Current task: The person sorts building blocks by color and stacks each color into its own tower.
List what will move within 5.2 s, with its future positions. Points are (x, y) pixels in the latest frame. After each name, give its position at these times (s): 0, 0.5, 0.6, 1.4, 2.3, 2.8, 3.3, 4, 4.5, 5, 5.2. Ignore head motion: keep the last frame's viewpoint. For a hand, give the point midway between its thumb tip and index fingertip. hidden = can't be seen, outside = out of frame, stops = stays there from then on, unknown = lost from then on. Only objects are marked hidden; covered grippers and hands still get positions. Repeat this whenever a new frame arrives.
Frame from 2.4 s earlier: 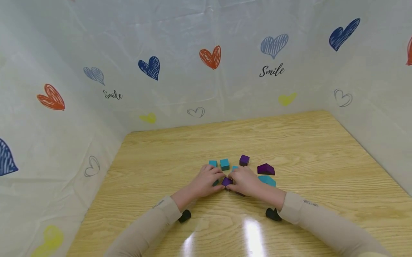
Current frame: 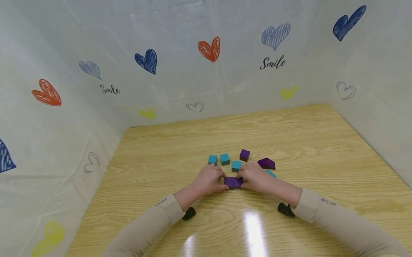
right hand: (238, 185) (238, 185) (238, 185) (238, 185) (238, 186) (238, 185) (239, 178) (246, 155) (245, 155) (251, 166) (251, 172)

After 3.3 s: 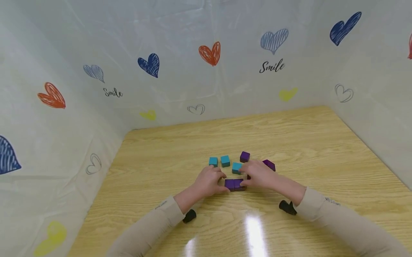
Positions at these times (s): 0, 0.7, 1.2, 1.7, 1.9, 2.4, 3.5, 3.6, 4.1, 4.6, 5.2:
purple cube: hidden (252, 176) (252, 176) (252, 176) (252, 176) (251, 176) (239, 178) (238, 178) (234, 179) (229, 180) (229, 180)
right hand: (240, 179) (246, 157) (246, 157) (251, 167) (252, 174) (252, 177) (239, 179) (238, 180) (234, 181) (228, 180) (229, 181)

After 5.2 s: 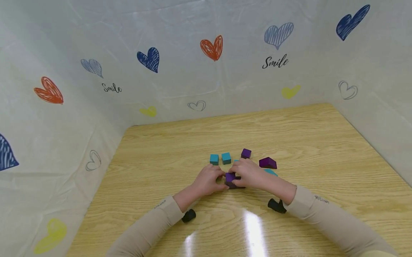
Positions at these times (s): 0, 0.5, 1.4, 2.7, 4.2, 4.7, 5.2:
purple cube: (246, 153) (246, 153) (246, 154) (246, 170) (240, 178) stops
right hand: (230, 179) (230, 179) (247, 153) (246, 171) (241, 179) stops

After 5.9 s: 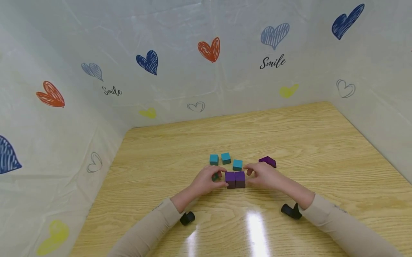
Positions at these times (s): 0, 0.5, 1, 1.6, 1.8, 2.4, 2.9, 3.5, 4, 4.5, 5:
purple triangular block: (268, 161) (268, 161) (268, 161) (266, 162) (266, 162) (263, 156) (238, 168) (234, 174) stops
left hand: (226, 180) (214, 176) (212, 175) (222, 178) stops
right hand: (244, 176) (256, 164) (263, 159) (268, 161) (267, 162) (265, 157) (239, 170) (233, 175) (232, 176) (242, 179) (242, 179)

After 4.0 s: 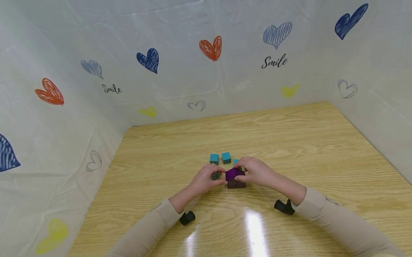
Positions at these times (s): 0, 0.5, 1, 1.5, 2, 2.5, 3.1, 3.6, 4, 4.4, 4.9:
teal cube: (236, 162) (236, 162) (236, 162) (236, 162) (236, 162) (236, 162) (238, 166) (243, 160) (240, 153) stops
left hand: (225, 179) (226, 179) (226, 179) (214, 175) (202, 168) (219, 161) (224, 161) (225, 156) (227, 153) stops
right hand: (233, 176) (243, 179) (243, 179) (261, 162) (268, 179) (242, 164) (236, 169) (242, 160) (239, 152) stops

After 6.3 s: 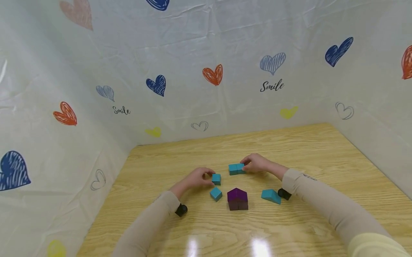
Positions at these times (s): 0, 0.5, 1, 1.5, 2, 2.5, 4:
teal cube: (216, 179) (217, 176) (229, 164) (240, 161) stops
left hand: (213, 181) (214, 178) (226, 166) (237, 164) (238, 165) (237, 164) (233, 162)

